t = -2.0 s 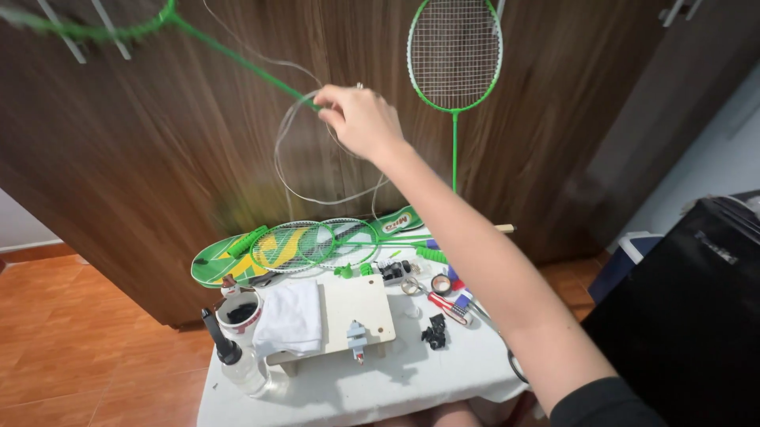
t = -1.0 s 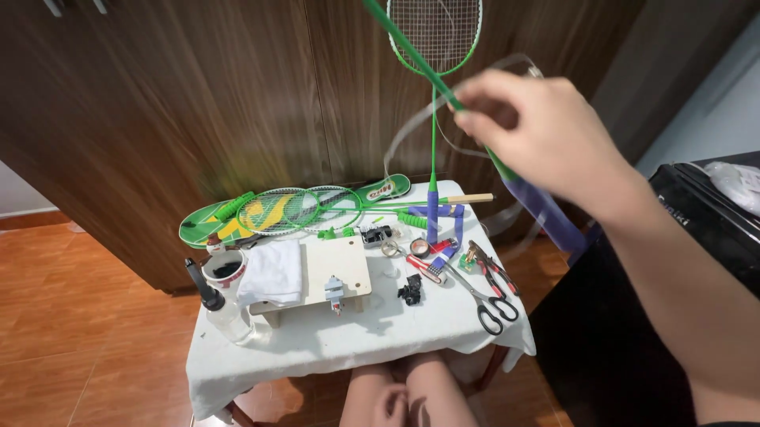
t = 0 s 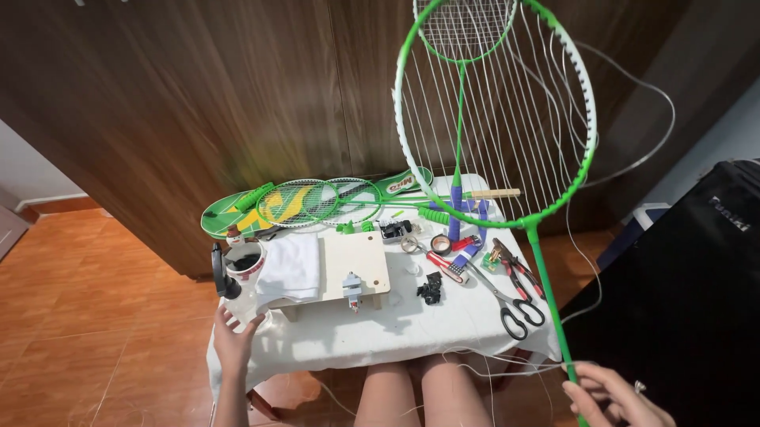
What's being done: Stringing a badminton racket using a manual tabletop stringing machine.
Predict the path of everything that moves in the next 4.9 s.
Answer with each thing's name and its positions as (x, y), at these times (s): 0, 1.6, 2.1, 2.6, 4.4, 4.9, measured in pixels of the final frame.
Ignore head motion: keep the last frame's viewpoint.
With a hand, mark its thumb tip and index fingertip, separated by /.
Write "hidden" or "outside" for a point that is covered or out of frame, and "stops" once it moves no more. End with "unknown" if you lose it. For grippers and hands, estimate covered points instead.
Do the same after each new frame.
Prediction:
green partly strung badminton racket: (533, 237) hidden hidden (493, 256) (472, 273) (504, 294)
clear spray bottle with black trigger: (235, 297) (274, 210) (274, 212) (269, 218) stops
purple grip tape strip: hidden hidden hidden hidden (396, 408) (330, 410)
left hand: (264, 316)/(228, 304) (274, 212)/(269, 201) (267, 212)/(260, 197) (255, 215)/(232, 193) (395, 425)/(383, 401) (382, 391)/(371, 362)

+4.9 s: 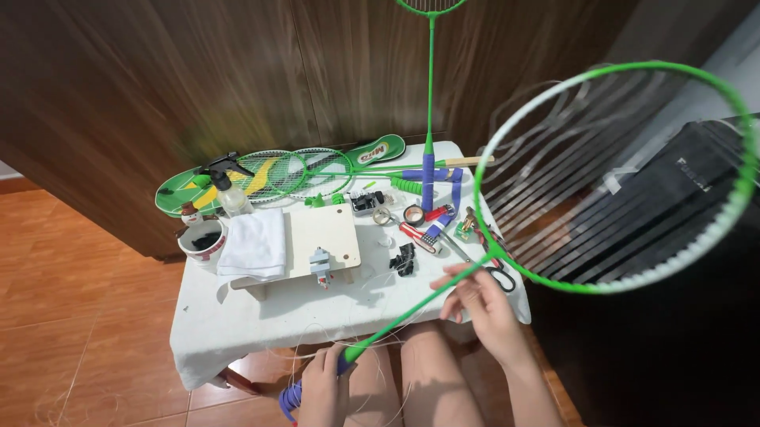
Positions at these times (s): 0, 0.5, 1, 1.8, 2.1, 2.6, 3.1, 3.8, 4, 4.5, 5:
green partly strung badminton racket: (475, 267) (589, 281) (691, 309) (692, 263) (616, 256) (579, 257) (591, 256) (590, 263) (599, 260) (590, 259) (609, 264)
purple grip tape strip: (297, 391) (427, 347) (462, 379) (395, 309) (346, 293) (328, 290) (347, 309) (348, 312) (318, 317) (348, 314) (351, 317)
left hand: (354, 366)/(341, 338) (314, 387)/(313, 370) (305, 380)/(313, 365) (321, 351)/(304, 309) (317, 331)/(272, 284) (290, 321)/(252, 281) (290, 321)/(294, 306) (326, 356)/(336, 348) (302, 334)/(310, 318) (321, 337)/(307, 299) (325, 335)/(335, 340)
right hand: (463, 283)/(449, 275) (566, 292)/(552, 291) (734, 301)/(697, 309) (679, 269)/(648, 274) (606, 258)/(585, 258) (564, 260)/(545, 257) (577, 261)/(557, 259) (574, 264)/(555, 261) (577, 263)/(558, 262) (574, 263)/(555, 262) (593, 268)/(573, 266)

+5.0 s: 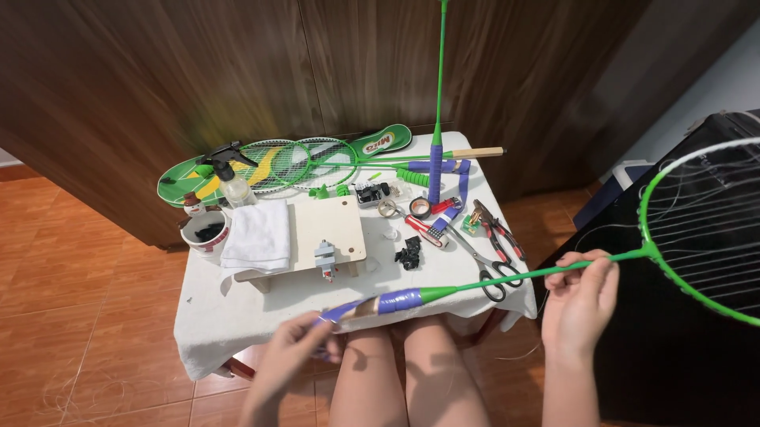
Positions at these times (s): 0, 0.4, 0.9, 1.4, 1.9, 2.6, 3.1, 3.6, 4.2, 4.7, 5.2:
green partly strung badminton racket: (623, 256) (606, 255) (624, 251) (622, 255) (618, 251) (615, 248) (635, 253) (645, 252) (630, 251) (606, 256) (611, 263)
purple grip tape strip: (356, 308) (372, 320) (320, 320) (370, 306) (351, 309) (321, 308) (277, 299) (238, 243) (232, 214) (208, 265) (212, 270)
left hand: (330, 327)/(340, 331) (348, 345)/(352, 362) (265, 299)/(280, 316) (352, 347)/(354, 316) (310, 306)/(317, 323) (293, 302)/(299, 313) (227, 295)/(234, 321) (211, 171)/(216, 202) (244, 118)/(239, 130) (199, 285)/(204, 292) (214, 286)/(222, 295)
right hand: (606, 260)/(585, 258) (594, 256)/(575, 255) (612, 257)/(590, 255) (608, 257)/(587, 254) (609, 256)/(589, 254) (603, 255)/(584, 253) (619, 257)/(598, 256) (628, 257)/(607, 254) (612, 256)/(594, 255) (589, 262)/(573, 262) (595, 269)/(578, 269)

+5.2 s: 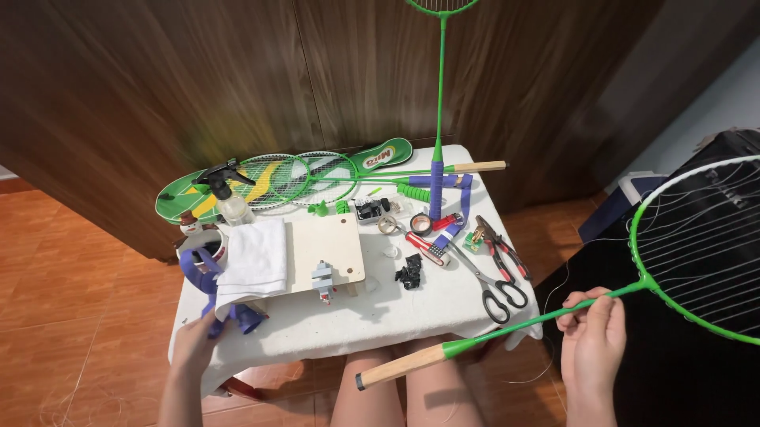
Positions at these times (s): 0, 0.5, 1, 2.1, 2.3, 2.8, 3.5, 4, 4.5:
green partly strung badminton racket: (623, 289) (613, 292) (619, 295) (440, 271) (381, 259) (336, 267) (340, 274) stops
purple grip tape strip: (211, 291) (96, 232) (307, 148) (330, 190) stops
left hand: (213, 308)/(222, 315) (74, 242)/(104, 237) (286, 135)/(297, 138) (287, 318)/(295, 289) (233, 302)/(255, 287) (213, 308)/(227, 297) (214, 307)/(228, 294) (207, 309)/(224, 295) (206, 307)/(222, 296)
right hand: (606, 296)/(588, 296) (597, 297)/(581, 297) (603, 301)/(584, 300) (426, 276)/(415, 266) (376, 287)/(366, 272) (366, 312)/(357, 309) (359, 310)/(351, 306) (344, 306)/(342, 290) (331, 317)/(332, 291)

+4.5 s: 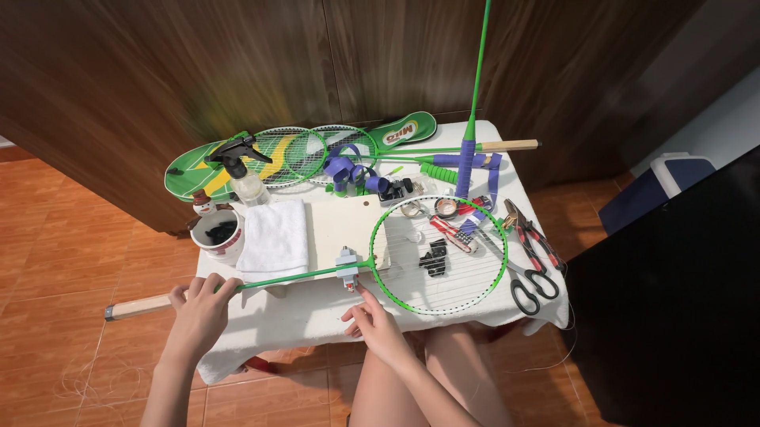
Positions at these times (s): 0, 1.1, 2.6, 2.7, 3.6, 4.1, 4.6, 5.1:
left hand: (223, 299)/(239, 288) (223, 298)/(238, 289) (224, 297)/(239, 287) (224, 297)/(239, 287) (226, 297)/(239, 288) (238, 301)/(230, 279) (349, 271)/(344, 252) (345, 266)/(342, 254)
right hand: (354, 310)/(354, 282) (348, 318)/(348, 288) (355, 310)/(356, 299) (357, 298)/(348, 298) (358, 280)/(326, 292) (362, 282)/(329, 294) (363, 281)/(338, 296) (361, 283)/(337, 296)

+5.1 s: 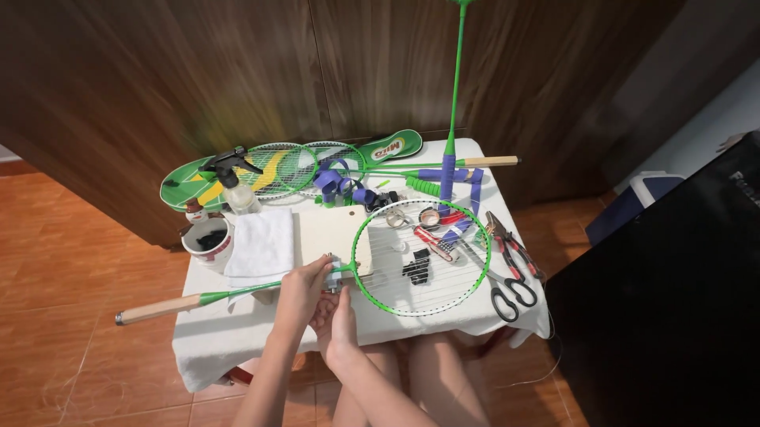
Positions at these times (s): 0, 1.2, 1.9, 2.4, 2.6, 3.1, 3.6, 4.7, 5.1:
left hand: (330, 267)/(328, 256) (313, 276)/(317, 271) (307, 275)/(316, 274) (308, 275)/(315, 272) (307, 275)/(315, 271) (308, 274)/(314, 271) (309, 275)/(316, 274) (317, 305)/(305, 276) (344, 382)/(333, 366)
right hand: (346, 286)/(322, 297) (476, 277)/(494, 251) (476, 283)/(492, 261) (437, 315)/(430, 316) (358, 315)/(377, 296) (322, 289)/(348, 299) (323, 284)/(339, 307) (437, 381)/(426, 375) (526, 368)/(515, 361)

